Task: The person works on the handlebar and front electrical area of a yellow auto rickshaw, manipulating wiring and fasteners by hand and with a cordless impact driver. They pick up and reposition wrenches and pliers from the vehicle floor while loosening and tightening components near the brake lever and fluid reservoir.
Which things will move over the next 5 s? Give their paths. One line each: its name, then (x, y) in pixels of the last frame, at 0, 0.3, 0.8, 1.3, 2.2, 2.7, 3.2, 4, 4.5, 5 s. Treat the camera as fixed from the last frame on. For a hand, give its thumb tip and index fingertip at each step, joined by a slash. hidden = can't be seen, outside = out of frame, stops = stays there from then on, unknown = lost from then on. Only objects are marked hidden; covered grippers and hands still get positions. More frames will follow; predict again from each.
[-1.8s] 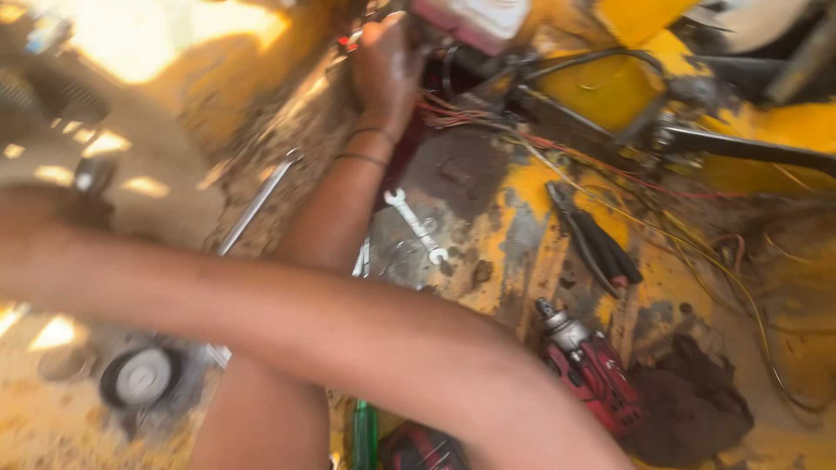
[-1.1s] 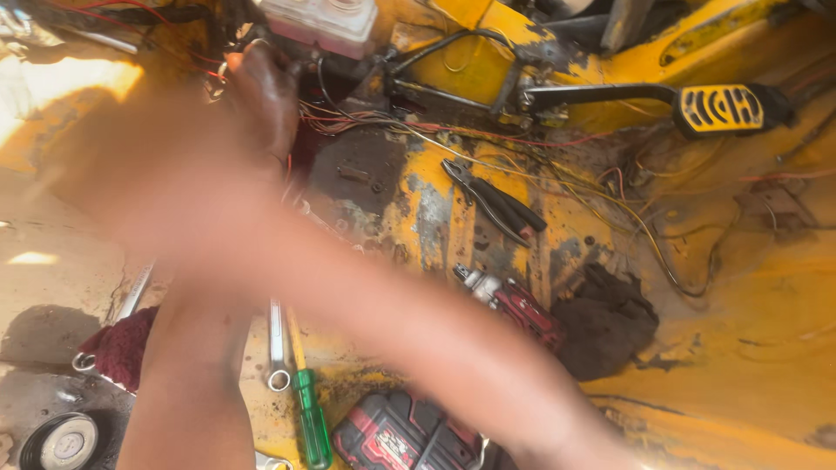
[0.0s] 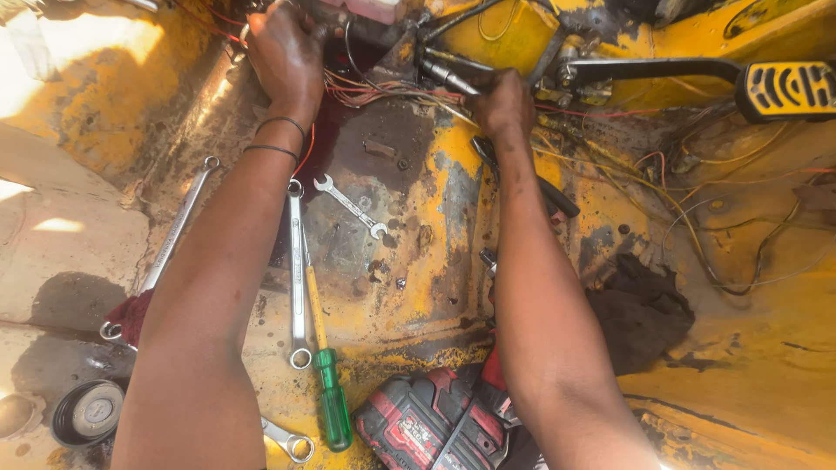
right hand: (460, 101)/(469, 78) (479, 85)/(475, 78) (502, 69)/(498, 60) (493, 88)/(498, 90) (356, 77)/(351, 72) (359, 108)/(356, 92) (343, 42)/(352, 47) (366, 59)/(379, 51) outside (386, 47)/(364, 34)

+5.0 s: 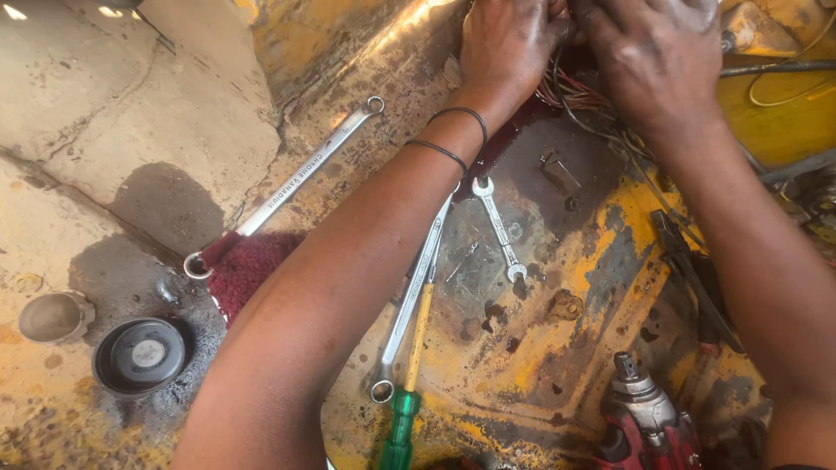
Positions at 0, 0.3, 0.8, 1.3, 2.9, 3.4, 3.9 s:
small open-ended wrench: (499, 230) (499, 230) (499, 230) (499, 230) (499, 230) (499, 230) (494, 249)
left hand: (573, 25)/(553, 9) (565, 48)/(558, 14) (571, 44)/(556, 15) (576, 44)/(560, 11) (578, 37)/(566, 34) (580, 48)/(560, 27) (576, 50)/(560, 26)
right hand: (606, 46)/(591, 18) (612, 35)/(600, 9) (657, 41)/(645, 11) (627, 55)/(604, 24) (626, 33)/(614, 33) (666, 75)/(647, 49) (503, 279)/(517, 254)

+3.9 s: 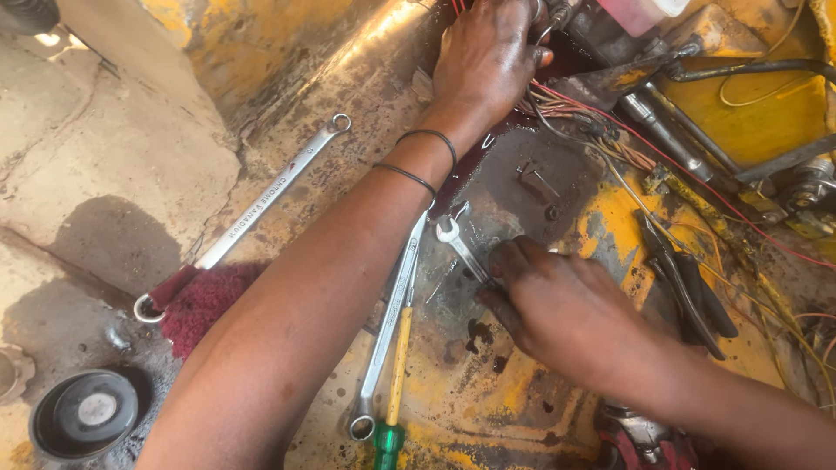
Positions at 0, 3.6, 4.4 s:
left hand: (548, 56)/(530, 33) (550, 47)/(538, 5) (538, 52)/(534, 23)
right hand: (487, 292)/(500, 266) (661, 18)/(640, 28) (627, 14)/(627, 9)

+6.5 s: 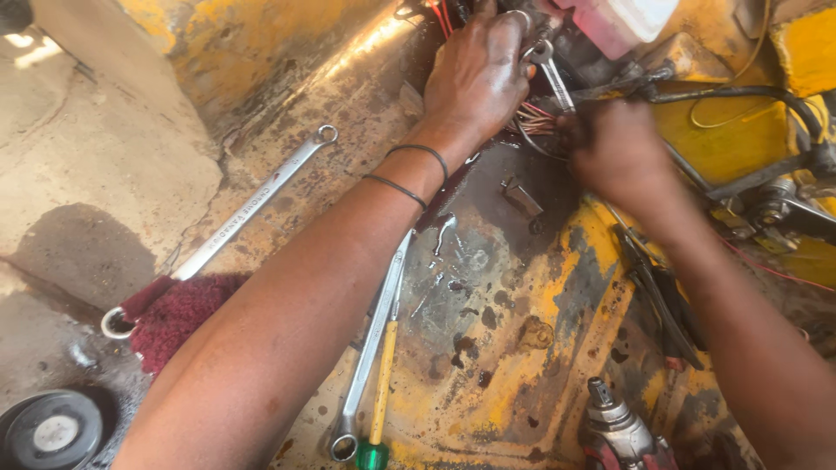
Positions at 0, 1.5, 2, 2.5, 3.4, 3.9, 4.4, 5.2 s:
small open-ended wrench: (559, 89) hidden hidden hidden (636, 101) hidden hidden hidden

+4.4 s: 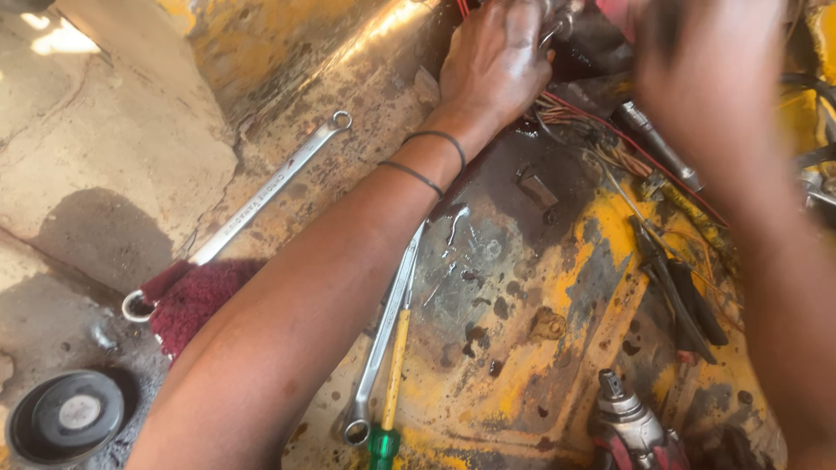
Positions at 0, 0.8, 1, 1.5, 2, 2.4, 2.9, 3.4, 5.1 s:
small open-ended wrench: hidden hidden hidden (569, 76) (555, 13) (654, 88) (625, 46) (598, 6) hidden
left hand: (545, 53)/(537, 18) (543, 50)/(530, 17) (542, 50)/(530, 6) (537, 52)/(529, 39) (543, 46)/(521, 29) (538, 55)/(524, 38) (540, 54)/(530, 36) (542, 53)/(526, 31) (540, 53)/(533, 30)

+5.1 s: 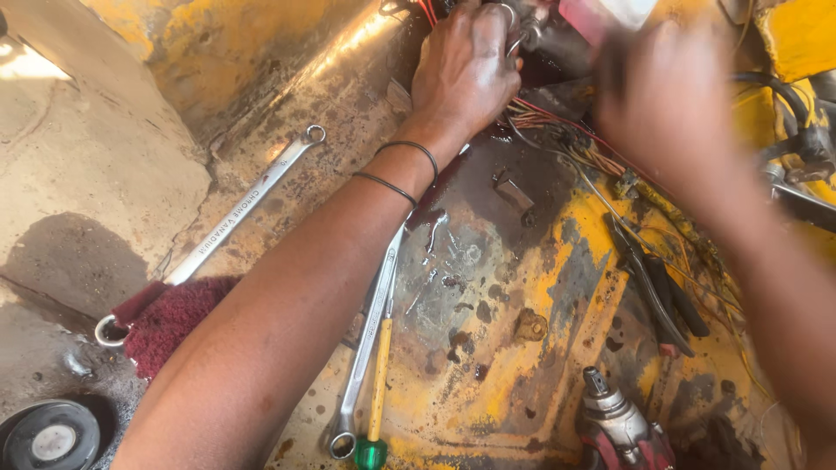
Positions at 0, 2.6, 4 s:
left hand: (513, 59)/(504, 37) outside (497, 0)/(488, 4)
right hand: (590, 80)/(587, 94) (558, 113)/(565, 108) (573, 77)/(584, 87)

